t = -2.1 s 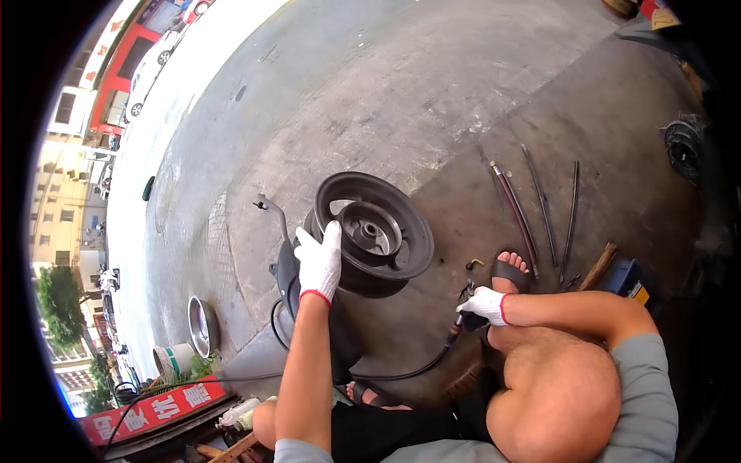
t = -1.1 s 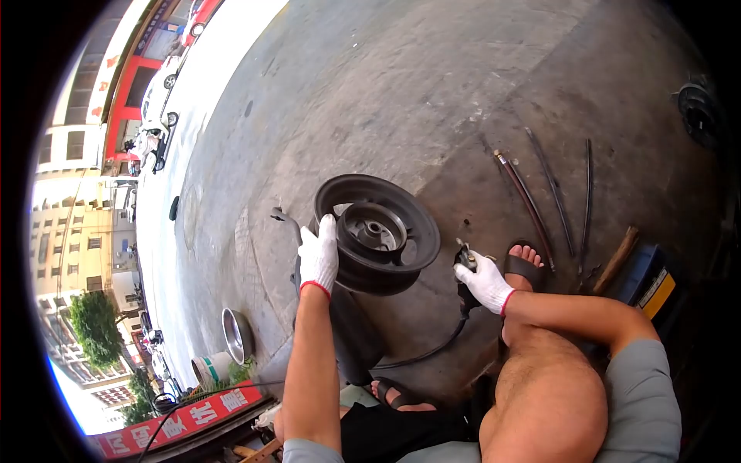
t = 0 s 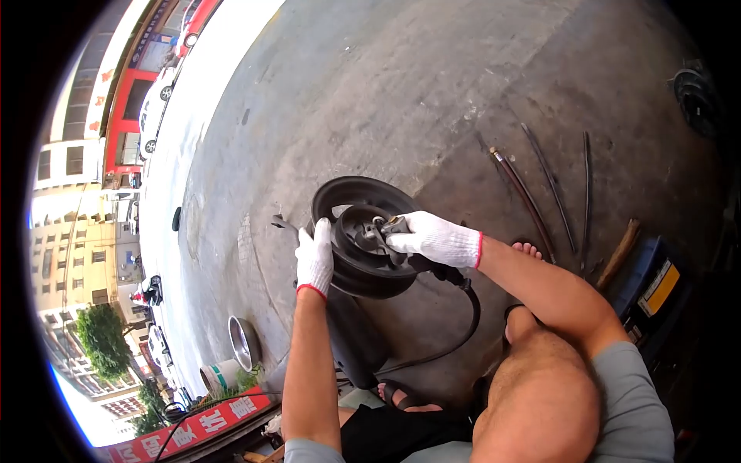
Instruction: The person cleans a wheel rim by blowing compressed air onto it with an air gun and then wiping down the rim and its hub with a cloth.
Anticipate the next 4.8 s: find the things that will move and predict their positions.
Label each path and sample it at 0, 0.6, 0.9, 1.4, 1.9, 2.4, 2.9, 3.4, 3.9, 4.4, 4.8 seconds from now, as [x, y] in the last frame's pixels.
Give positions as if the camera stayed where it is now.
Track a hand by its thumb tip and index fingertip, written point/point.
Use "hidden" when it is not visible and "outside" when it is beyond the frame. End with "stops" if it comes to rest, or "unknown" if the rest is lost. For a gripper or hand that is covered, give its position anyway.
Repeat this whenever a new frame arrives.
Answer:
black wheel rim: [367, 236] [371, 235] [375, 232] [381, 225] [383, 224] [404, 220] [399, 213] [403, 213] [390, 214] stops
metal air gun on black hose: [391, 233] [443, 269] [440, 287] [407, 292] stops
black cloth: [433, 267] [474, 303] [470, 314] [476, 278] [482, 232] [455, 228] [424, 223] [417, 234] [435, 240] [443, 232] [458, 218]
left hand: [324, 219]/[303, 226] [326, 215]/[302, 220] [340, 210]/[307, 204] [358, 197]/[320, 186] [357, 211]/[357, 200] [381, 202]/[382, 197] [358, 190]/[366, 195] [350, 189]/[360, 191] [351, 191]/[357, 189] [348, 191]/[356, 190] [366, 196]/[362, 186]
right hand: [388, 240]/[398, 251] [438, 286]/[434, 284] [445, 303]/[440, 288] [448, 250]/[449, 243] [479, 200]/[477, 197] [443, 191]/[437, 186] [416, 187]/[414, 186] [414, 203]/[411, 198] [425, 207]/[419, 201] [433, 198]/[428, 192] [456, 183]/[451, 179]

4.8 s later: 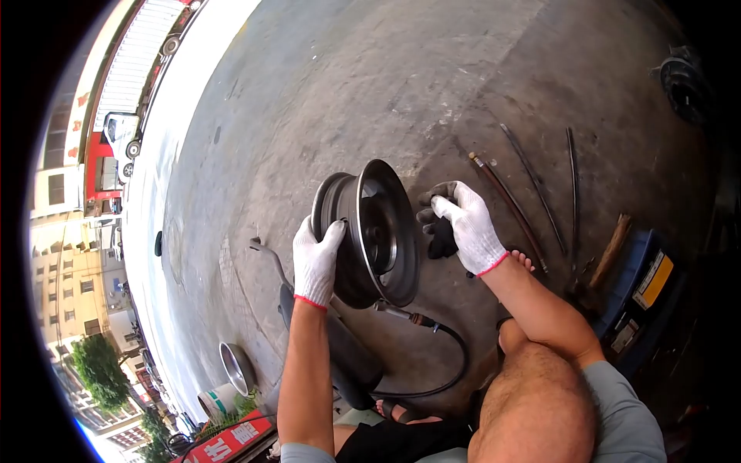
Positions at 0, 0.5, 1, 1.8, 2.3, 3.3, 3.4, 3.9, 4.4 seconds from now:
black wheel rim: [366, 235] [410, 236] [434, 250] [411, 224] [397, 226] [410, 240] [410, 241] [412, 242] [412, 254]
black cloth: [441, 238] [464, 223] [505, 249] [454, 161] [428, 157] [444, 180] [444, 181] [467, 192] [482, 237]
left hand: [340, 223]/[335, 211] [398, 232]/[386, 211] [475, 287]/[473, 254] [462, 234]/[448, 203] [343, 195]/[337, 191] [353, 218]/[347, 211] [354, 215]/[349, 209] [353, 224]/[347, 218] [348, 264]/[343, 255]
right hand: [436, 201]/[431, 196] [464, 182]/[460, 180] [502, 222]/[499, 213] [447, 158]/[452, 153] [422, 159]/[422, 155] [432, 163]/[428, 162] [431, 164]/[428, 164] [453, 169]/[451, 168] [471, 205]/[466, 202]

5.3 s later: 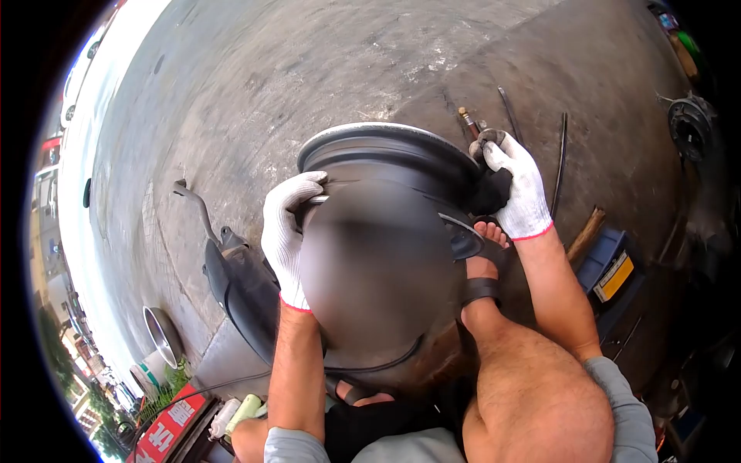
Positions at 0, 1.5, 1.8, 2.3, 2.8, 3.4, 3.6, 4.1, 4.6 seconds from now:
black wheel rim: [388, 191] [340, 247] [348, 261] [342, 266] [319, 273] [320, 272] [323, 271] [331, 271] [341, 249]
black cloth: [490, 192] [442, 279] [423, 296] [447, 257] [440, 260] [430, 262] [431, 262] [433, 263] [449, 250]
left hand: [322, 198]/[311, 185] [261, 240]/[252, 202] [281, 266]/[274, 241] [270, 295]/[274, 283] [241, 301]/[257, 296] [248, 300]/[259, 289] [251, 301]/[260, 286] [265, 299]/[271, 287] [267, 246]/[284, 248]
right hand: [488, 146]/[477, 141] [409, 237]/[394, 227] [389, 262]/[373, 253] [431, 219]/[421, 214] [421, 224]/[415, 222] [413, 228]/[407, 226] [413, 228]/[407, 225] [414, 228]/[407, 224] [436, 208]/[429, 203]

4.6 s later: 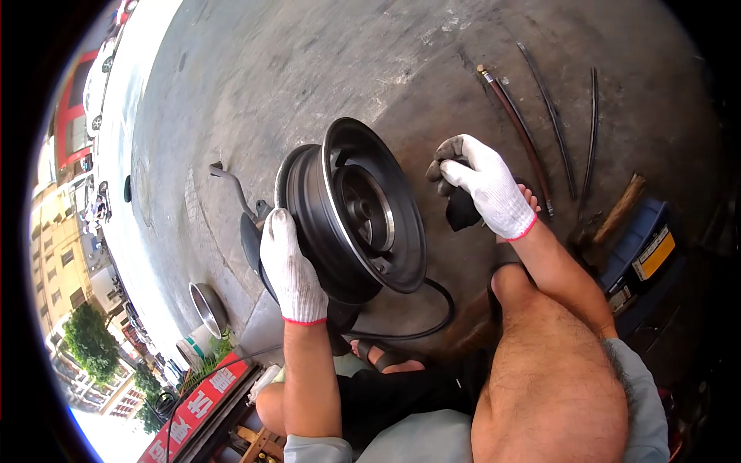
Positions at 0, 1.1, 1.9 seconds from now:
left hand: [279, 211]/[296, 213] [267, 196]/[281, 180] [275, 190]/[288, 183]
right hand: [445, 166]/[439, 161] [568, 170]/[571, 162] [504, 175]/[501, 163]

